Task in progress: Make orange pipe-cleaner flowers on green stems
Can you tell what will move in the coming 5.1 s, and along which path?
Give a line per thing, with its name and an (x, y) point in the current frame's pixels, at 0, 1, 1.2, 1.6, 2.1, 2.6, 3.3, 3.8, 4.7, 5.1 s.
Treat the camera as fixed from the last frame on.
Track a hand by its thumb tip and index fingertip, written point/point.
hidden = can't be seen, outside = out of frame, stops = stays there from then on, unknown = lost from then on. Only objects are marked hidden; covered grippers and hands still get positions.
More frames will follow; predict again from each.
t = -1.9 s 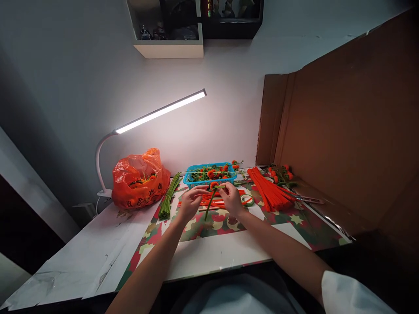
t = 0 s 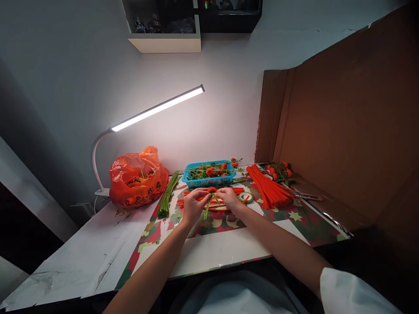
right hand: (215, 193)/(216, 198) (212, 195)/(216, 198) (210, 196)/(215, 197) (210, 196)/(215, 195) (210, 198)/(210, 198) (211, 201)/(209, 203) (213, 196)/(215, 199) (218, 189)/(221, 191) (215, 194)/(214, 193) (215, 196)/(218, 202)

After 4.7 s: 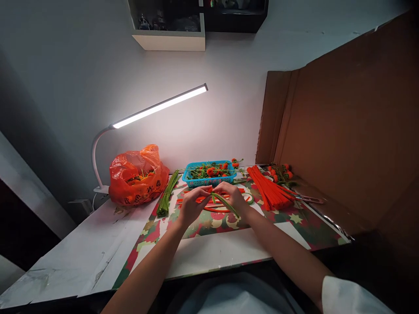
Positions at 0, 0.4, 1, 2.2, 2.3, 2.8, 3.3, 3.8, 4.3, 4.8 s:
right hand: (216, 194)/(214, 193) (216, 196)/(218, 202) (213, 198)/(218, 204) (215, 197)/(214, 195) (215, 197)/(214, 198) (213, 196)/(212, 201) (216, 192)/(218, 198) (216, 191)/(219, 195) (215, 193)/(217, 191) (214, 195)/(216, 192)

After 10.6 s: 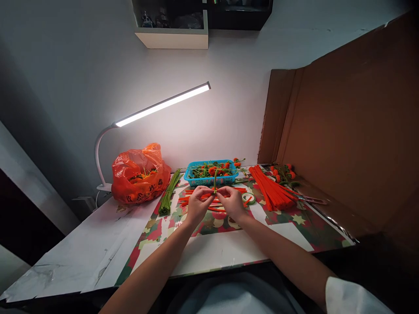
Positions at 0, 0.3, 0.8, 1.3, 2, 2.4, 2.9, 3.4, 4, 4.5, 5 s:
left hand: (216, 194)/(215, 193) (214, 194)/(214, 193) (213, 192)/(215, 194) (214, 196)/(213, 194) (211, 192)/(210, 196) (211, 191)/(211, 198) (211, 194)/(213, 197) (211, 196)/(213, 200) (210, 190)/(206, 196) stops

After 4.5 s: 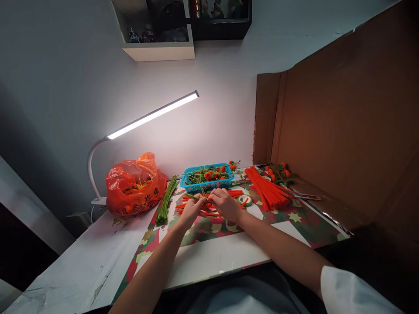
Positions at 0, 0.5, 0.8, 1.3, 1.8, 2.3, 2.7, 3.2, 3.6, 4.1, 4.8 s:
orange pipe-cleaner flower with green stem: (205, 199) (206, 199) (206, 198) (210, 197) (207, 196) (209, 196) (211, 197) (210, 197) (209, 197) (214, 196) (211, 194)
left hand: (208, 197)/(205, 202) (208, 197)/(205, 202) (208, 196)/(206, 202) (210, 202)/(212, 206) (207, 197)/(207, 201) (210, 199)/(209, 198) (213, 202)/(214, 201) (212, 201)/(212, 200) (211, 201)/(213, 198) (214, 202)/(211, 202) (211, 199)/(211, 195)
right hand: (210, 200)/(209, 202) (210, 199)/(209, 203) (211, 196)/(211, 201) (207, 197)/(211, 204) (212, 193)/(211, 194) (213, 198)/(213, 201) (216, 197)/(214, 200) (214, 195)/(213, 198) (210, 199)/(208, 199) (216, 188)/(215, 190) (213, 198)/(214, 196)

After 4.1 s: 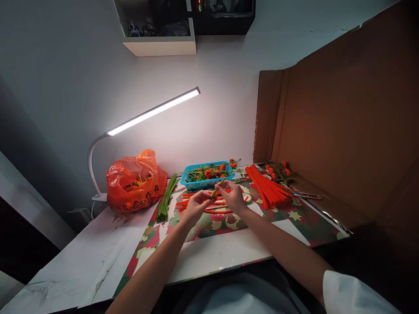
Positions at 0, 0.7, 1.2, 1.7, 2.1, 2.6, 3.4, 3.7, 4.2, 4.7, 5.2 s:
right hand: (217, 186)/(215, 188) (214, 196)/(214, 194) (214, 193)/(214, 195) (214, 202)/(213, 205) (213, 194)/(214, 196) (216, 191)/(217, 193) (212, 197)/(213, 200) (211, 197)/(212, 199) (211, 196)/(212, 195) (213, 194)/(212, 194) (214, 198)/(212, 200)

